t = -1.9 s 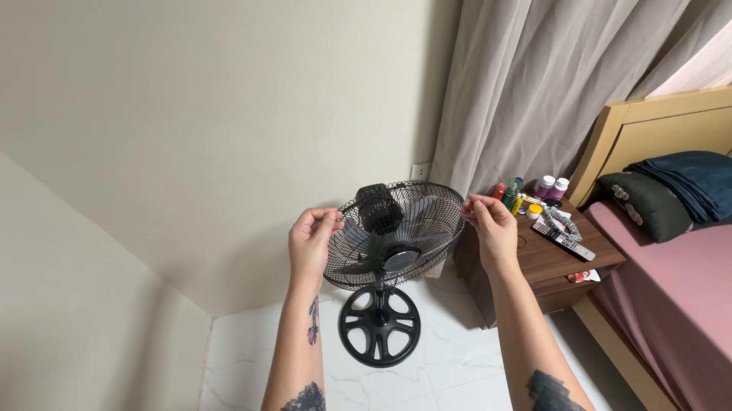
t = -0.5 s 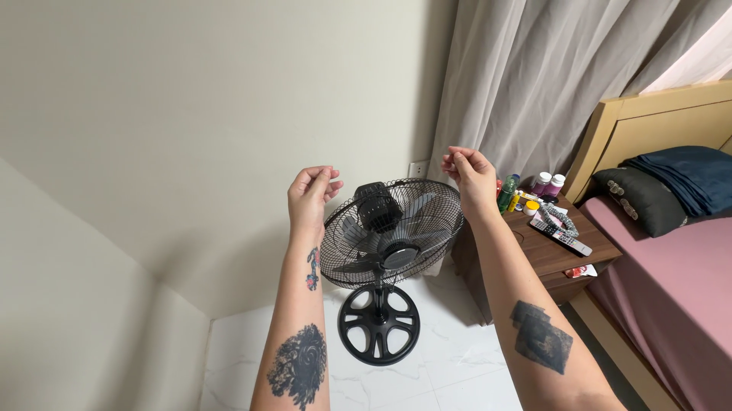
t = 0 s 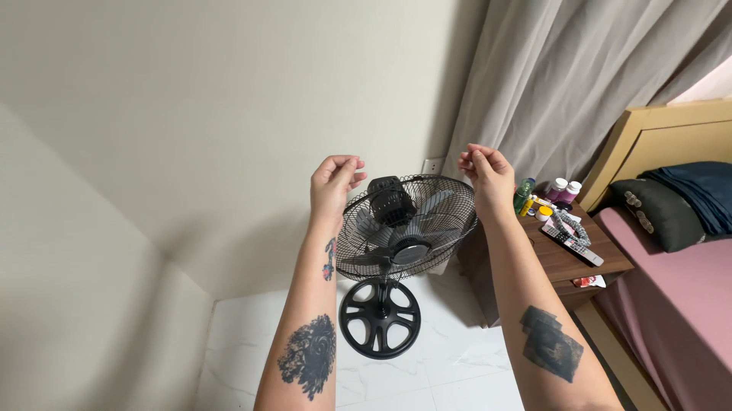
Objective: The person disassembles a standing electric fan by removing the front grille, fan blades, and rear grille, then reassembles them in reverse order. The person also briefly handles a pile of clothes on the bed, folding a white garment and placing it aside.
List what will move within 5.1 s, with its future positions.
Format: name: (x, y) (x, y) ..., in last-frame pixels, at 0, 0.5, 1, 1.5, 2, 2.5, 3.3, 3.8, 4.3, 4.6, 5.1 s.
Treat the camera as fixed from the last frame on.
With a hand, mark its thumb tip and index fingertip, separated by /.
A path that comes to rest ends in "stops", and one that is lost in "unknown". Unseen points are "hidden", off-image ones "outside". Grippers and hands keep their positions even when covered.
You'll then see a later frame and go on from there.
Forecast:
black wire front fan grille: (409, 249) (409, 249) (409, 249) (425, 245) (428, 251) (432, 249) (419, 257) stops
left hand: (352, 160)/(357, 162) (354, 170)/(360, 173) (361, 194)/(363, 194) (427, 189)/(427, 180) (413, 196)/(409, 192) (452, 195)/(449, 186) (462, 195)/(461, 195) stops
right hand: (477, 152)/(471, 149) (476, 163)/(471, 160) (501, 202)/(496, 198) (444, 192)/(443, 182) (422, 196)/(420, 191) (482, 183)/(482, 176) (473, 213)/(466, 212) (469, 208)/(474, 221) stops

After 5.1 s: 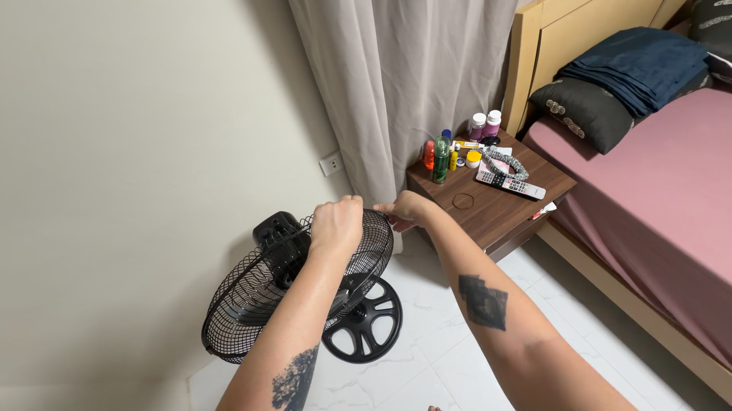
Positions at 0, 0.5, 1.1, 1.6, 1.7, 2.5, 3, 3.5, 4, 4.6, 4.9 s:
black wire front fan grille: (332, 298) (331, 298) (331, 295) (331, 299) (331, 296) (312, 313) (282, 307) (314, 290) (307, 295) (320, 291) (339, 284)
left hand: (351, 212)/(353, 209) (351, 212)/(354, 209) (350, 211)/(355, 208) (351, 212)/(354, 209) (350, 212)/(354, 208) (327, 196)/(327, 187) (172, 288)/(182, 287) (224, 324)/(218, 307) (206, 332)/(208, 330) (218, 329)/(222, 327) (228, 328)/(226, 316)
right hand: (377, 208)/(390, 217) (381, 209)/(386, 217) (380, 210)/(388, 217) (377, 203)/(379, 212) (378, 203)/(379, 211) (384, 185)/(376, 183) (192, 300)/(185, 296) (195, 306)/(191, 295) (195, 326)/(190, 321) (209, 332)/(212, 326) (175, 324)/(157, 317)

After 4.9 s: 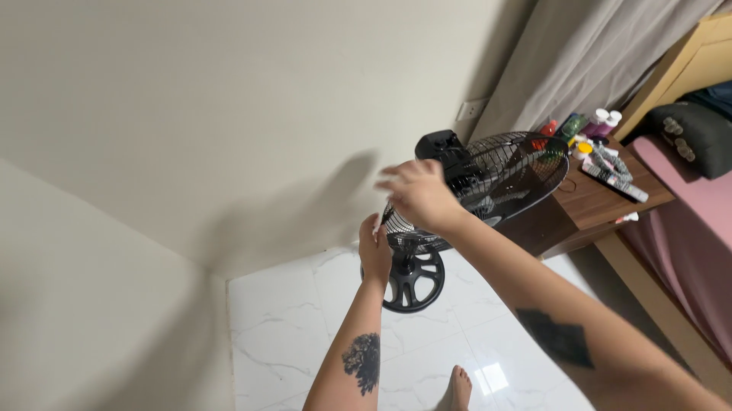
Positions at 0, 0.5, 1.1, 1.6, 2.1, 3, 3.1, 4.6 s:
black wire front fan grille: (485, 215) (460, 215) (446, 226) (450, 224) (432, 231) (422, 239) (421, 239) (439, 234)
left hand: (381, 228)/(377, 217) (409, 257)/(389, 248) (387, 227)/(394, 226) (373, 223)/(381, 218) (384, 231)/(400, 223) (387, 231)/(397, 224) (387, 231)/(398, 225) (535, 158)/(513, 156)
right hand: (394, 199)/(381, 188) (488, 246)/(485, 242) (446, 234)/(426, 227) (447, 225)/(433, 211) (477, 199)/(462, 206) (470, 213)/(461, 214) (468, 212)/(461, 213) (513, 166)/(513, 179)

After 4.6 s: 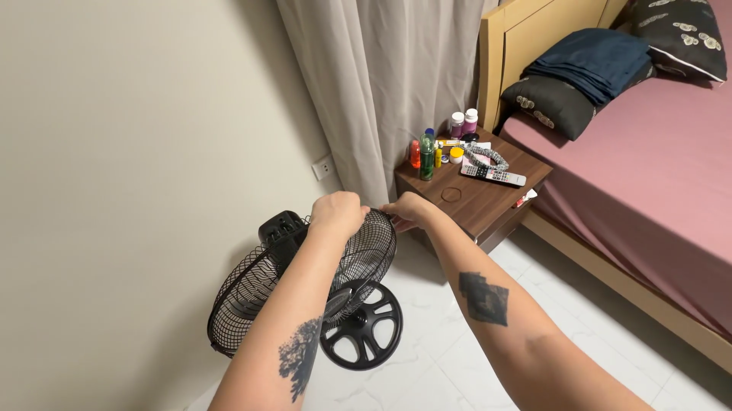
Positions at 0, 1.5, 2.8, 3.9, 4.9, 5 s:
black wire front fan grille: (332, 299) (317, 305) (335, 284) (344, 278) (464, 343) (476, 339)
left hand: (367, 208)/(351, 211) (204, 250)/(206, 248) (238, 300)/(229, 301) (232, 330)/(250, 309) (356, 370)/(363, 362) (357, 370)/(363, 348)
right hand: (381, 207)/(390, 216) (287, 224)/(275, 218) (292, 225)/(278, 208) (385, 170)/(386, 171) (636, 328)/(637, 259) (666, 353)/(680, 288)

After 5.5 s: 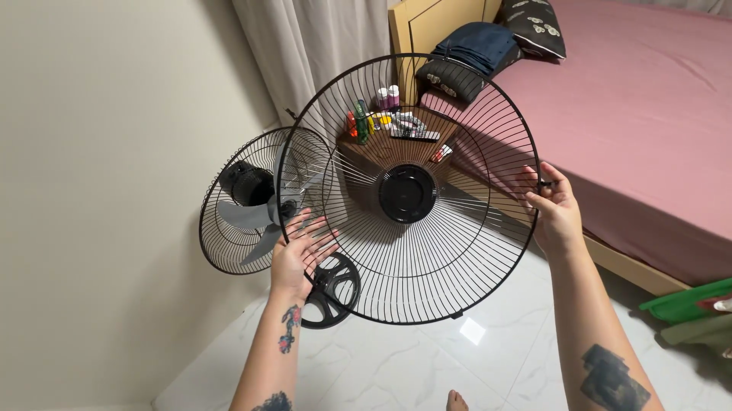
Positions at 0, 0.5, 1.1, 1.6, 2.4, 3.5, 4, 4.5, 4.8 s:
black wire front fan grille: (407, 194) (444, 181) (419, 152) (422, 157) (521, 154) (543, 145) (541, 148) (546, 123) (546, 123)
left hand: (306, 237)/(309, 211) (348, 245)/(349, 219) (361, 236)/(348, 212) (371, 237)/(356, 213) (449, 197)/(441, 186) (490, 150)/(490, 160) (492, 149)/(485, 162) (533, 74)/(532, 77) (562, 6)/(563, 8)
right hand: (530, 195)/(542, 164) (581, 160)/(530, 152) (619, 192)/(558, 179) (640, 184)/(588, 173) (590, 201)/(592, 193) (588, 179)/(587, 179) (578, 181)/(578, 183) (616, 102)/(612, 105) (635, 28)/(633, 26)

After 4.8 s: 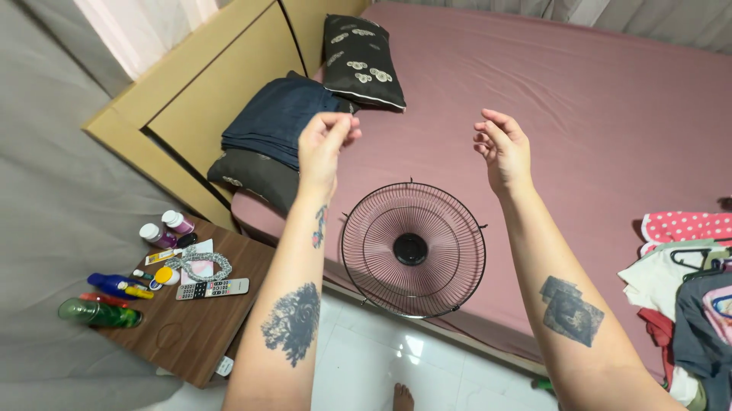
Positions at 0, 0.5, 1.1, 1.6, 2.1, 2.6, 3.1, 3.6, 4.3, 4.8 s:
left hand: (345, 118)/(349, 119) (230, 175)/(236, 174) outside unknown
right hand: (489, 125)/(486, 116) (428, 139)/(420, 130) (1, 386)/outside outside outside outside outside outside outside outside

